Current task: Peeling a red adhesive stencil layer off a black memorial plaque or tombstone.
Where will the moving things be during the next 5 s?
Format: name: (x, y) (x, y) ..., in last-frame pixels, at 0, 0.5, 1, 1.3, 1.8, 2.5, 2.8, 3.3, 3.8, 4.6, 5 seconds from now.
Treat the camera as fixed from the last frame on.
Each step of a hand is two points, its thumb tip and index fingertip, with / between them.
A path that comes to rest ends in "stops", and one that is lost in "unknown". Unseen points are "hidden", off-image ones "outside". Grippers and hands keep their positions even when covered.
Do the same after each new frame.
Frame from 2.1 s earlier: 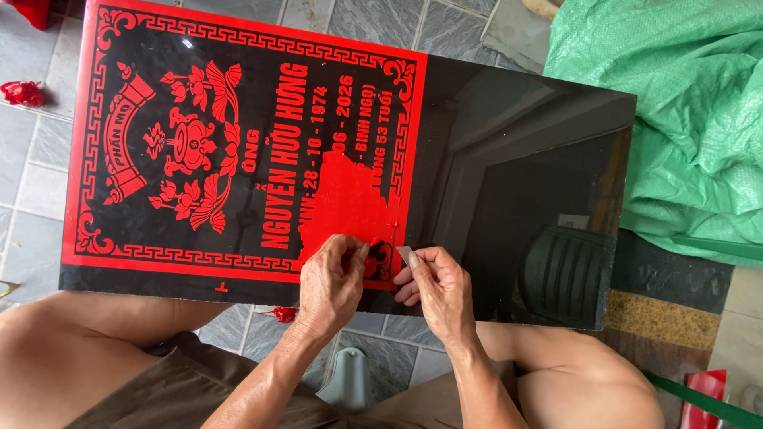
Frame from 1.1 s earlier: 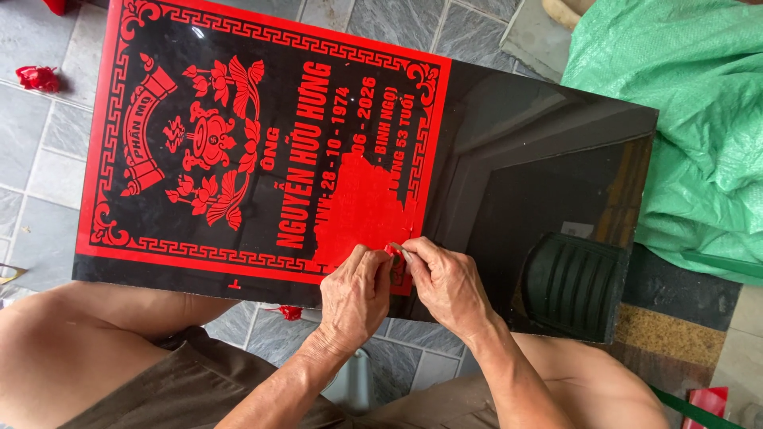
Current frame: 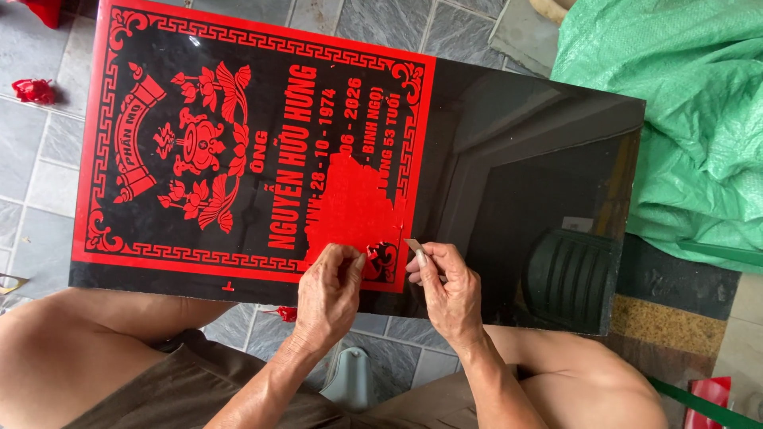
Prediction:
small metal blade: (415, 247) (413, 246) (410, 243) (415, 243) (413, 244) (417, 242) (404, 246) (342, 255) (339, 254) (348, 259) (369, 255)
scrap of red stencil film: (370, 255) (356, 254) (348, 267) (341, 264) (329, 261) (330, 250) (336, 261) (331, 273) (329, 274) (327, 274) (313, 265)
left hand: (361, 258)/(356, 264) (352, 247)/(346, 254) (339, 276)/(332, 281) (331, 264)/(325, 270) (316, 260)/(316, 265) (315, 231)/(311, 242) (323, 268)/(320, 267) (323, 296)/(318, 289) (323, 298)/(318, 291) (317, 292)/(312, 286) (294, 284)/(295, 283)
right hand: (419, 258)/(415, 253) (419, 257)/(415, 253) (417, 254)/(413, 251) (418, 253)/(414, 251) (418, 253)/(414, 250) (423, 251)/(419, 248) (411, 255)/(406, 252) (351, 258)/(350, 255) (348, 257)/(348, 255) (358, 267)/(356, 262) (377, 266)/(376, 262)

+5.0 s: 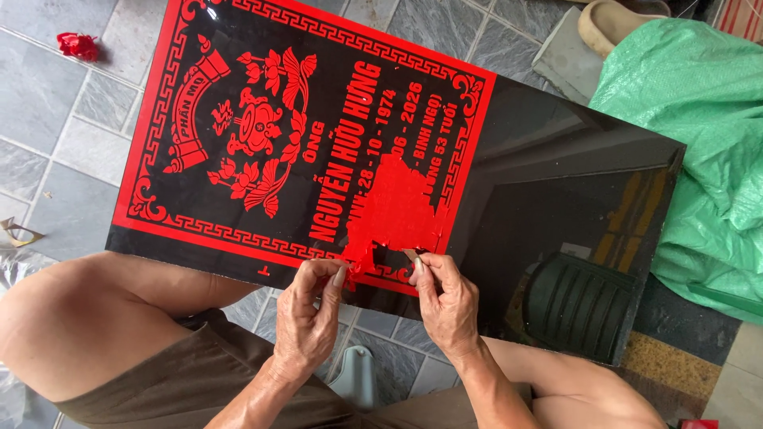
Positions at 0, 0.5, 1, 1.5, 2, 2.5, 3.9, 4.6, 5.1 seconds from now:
small metal blade: (411, 255) (413, 255) (414, 258) (373, 243) (359, 233) (360, 237) (377, 239) (379, 239) (373, 260)
scrap of red stencil film: (359, 259) (340, 246) (334, 255) (329, 263) (324, 258) (325, 257) (303, 253) (282, 269) (268, 305)
left hand: (339, 275)/(340, 274) (320, 229)/(321, 236) (309, 234)/(312, 239) (312, 252)/(318, 255) (307, 252)/(313, 255) (308, 247)/(313, 253) (257, 239)/(263, 242) (253, 239)/(254, 239) (277, 292)/(274, 258)
right hand: (417, 267)/(418, 262) (420, 266)/(420, 261) (420, 266)/(419, 262) (381, 245)/(383, 244) (368, 236)/(370, 237) (370, 244)/(371, 243) (385, 248)/(385, 243) (386, 247)/(386, 244) (377, 271)/(374, 268)

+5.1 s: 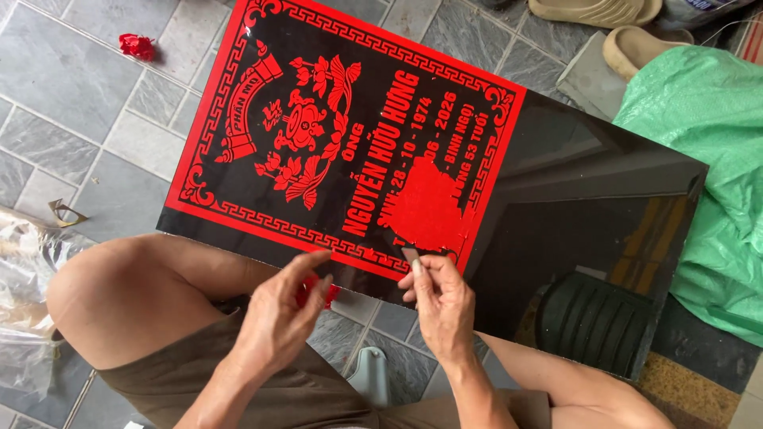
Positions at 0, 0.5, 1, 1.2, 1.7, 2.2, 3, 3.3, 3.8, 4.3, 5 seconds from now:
small metal blade: (411, 256) (400, 274) (401, 272) (401, 271) (400, 271) (392, 271) (384, 266) (385, 266) (372, 277) (377, 259) (376, 261)
scrap of red stencil film: (317, 291) (343, 348) (336, 329) (355, 324) (358, 307) (360, 289) hidden hidden (336, 294) hidden hidden
left hand: (326, 279)/(324, 248) (349, 312)/(358, 319) (330, 281)/(362, 293) (348, 284)/(368, 300) (383, 296)/(384, 257) (372, 288)/(377, 267) (353, 289)/(363, 261) (360, 294)/(371, 256) (352, 290)/(355, 272) (343, 281)/(348, 264) (352, 284)/(362, 250)
right hand: (416, 267)/(412, 265) (403, 281)/(399, 283) (404, 278)/(400, 280) (404, 276)/(401, 280) (400, 275)/(398, 279) (402, 282)/(392, 285) (386, 269)/(382, 272) (385, 267)/(382, 273) (381, 282)/(372, 286) (376, 261)/(374, 269) (379, 262)/(373, 269)

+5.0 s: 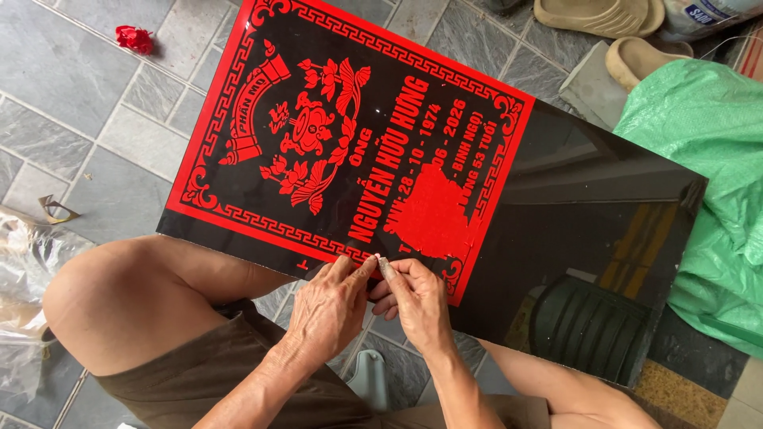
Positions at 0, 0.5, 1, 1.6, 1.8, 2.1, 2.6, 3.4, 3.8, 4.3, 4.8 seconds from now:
small metal blade: (384, 265) (370, 307) (359, 287) (346, 262) (341, 253) (301, 204) (300, 199) (298, 202) (284, 240) (399, 300) (422, 282)
scrap of red stencil film: hidden (318, 334) (338, 345) (328, 346) (307, 338) hidden hidden hidden hidden (310, 338) (347, 348)
left hand: (360, 287)/(369, 253) (327, 314)/(327, 317) (345, 322)/(349, 305) (333, 320)/(343, 312) (305, 316)/(318, 309) (247, 271)/(249, 241) (243, 238)/(242, 207) (253, 228)/(254, 188) (233, 256)/(236, 239) (311, 319)/(305, 322) (349, 333)/(342, 336)
right hand: (387, 266)/(380, 272) (376, 322)/(372, 325) (349, 271)/(353, 268) (350, 278)/(353, 274) (327, 266)/(331, 264) (275, 204)/(281, 215) (271, 195)/(275, 204) (270, 193)/(272, 204) (260, 234)/(260, 244) (392, 302)/(391, 299) (411, 293)/(416, 288)

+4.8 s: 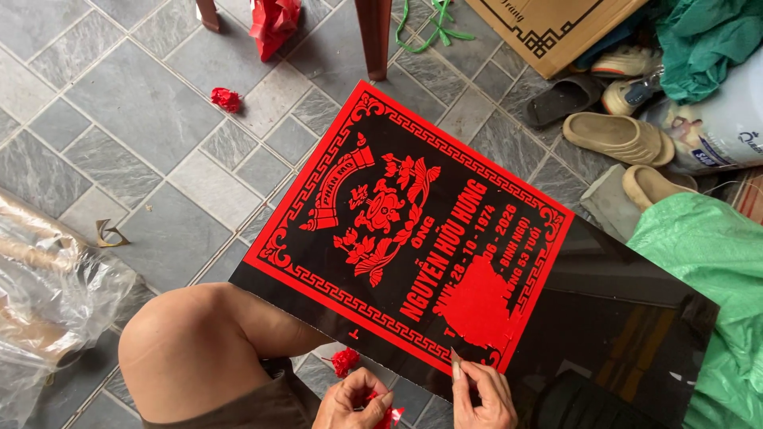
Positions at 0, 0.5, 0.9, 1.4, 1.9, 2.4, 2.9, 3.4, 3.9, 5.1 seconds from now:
small metal blade: (455, 357) (439, 315) (454, 327) stops
scrap of red stencil film: (386, 415) (392, 360) (446, 351) (468, 314) (491, 316) (486, 337) (486, 337) (486, 338) (475, 341) hidden
left hand: (389, 398)/(381, 400) (400, 338)/(397, 343) (446, 340)/(449, 341) (466, 325)/(468, 326) (484, 357)/(486, 352) (493, 389)/(492, 388) outside/(543, 410) (531, 395)/(532, 387) (516, 400)/(494, 353) unknown
right hand: (457, 369)/(463, 365) (445, 331)/(456, 317) (454, 349)/(459, 327) (486, 329)/(477, 316) (496, 346)/(495, 337) (514, 373)/(484, 357) (552, 379)/(513, 375) (513, 371)/(509, 359) (500, 351)/(497, 350) (506, 356)/(510, 337)

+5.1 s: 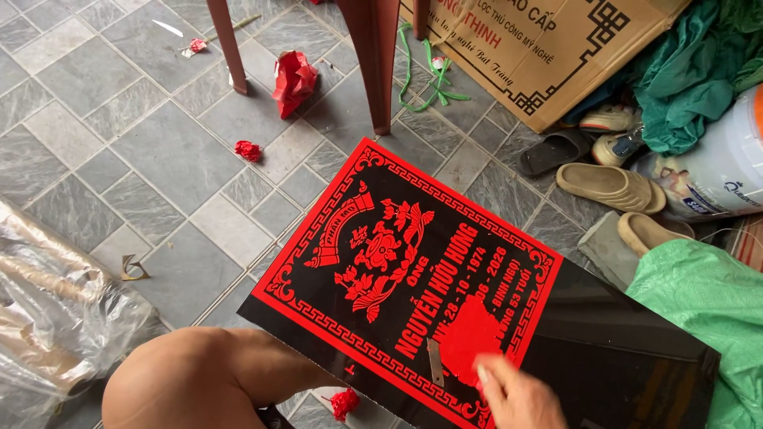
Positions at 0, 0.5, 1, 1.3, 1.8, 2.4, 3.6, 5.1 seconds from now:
small metal blade: (435, 362) (435, 362) (406, 332) (416, 336) (400, 335) (496, 394) (514, 341) (506, 367)
scrap of red stencil film: hidden (531, 142) (515, 175) stops
right hand: (481, 371)/(485, 353) (519, 226)/(530, 222) (407, 348)/(416, 343) (410, 345)/(423, 337) (405, 342)/(412, 344) (497, 401)/(494, 390) (514, 343)/(510, 346) (512, 372)/(504, 369)

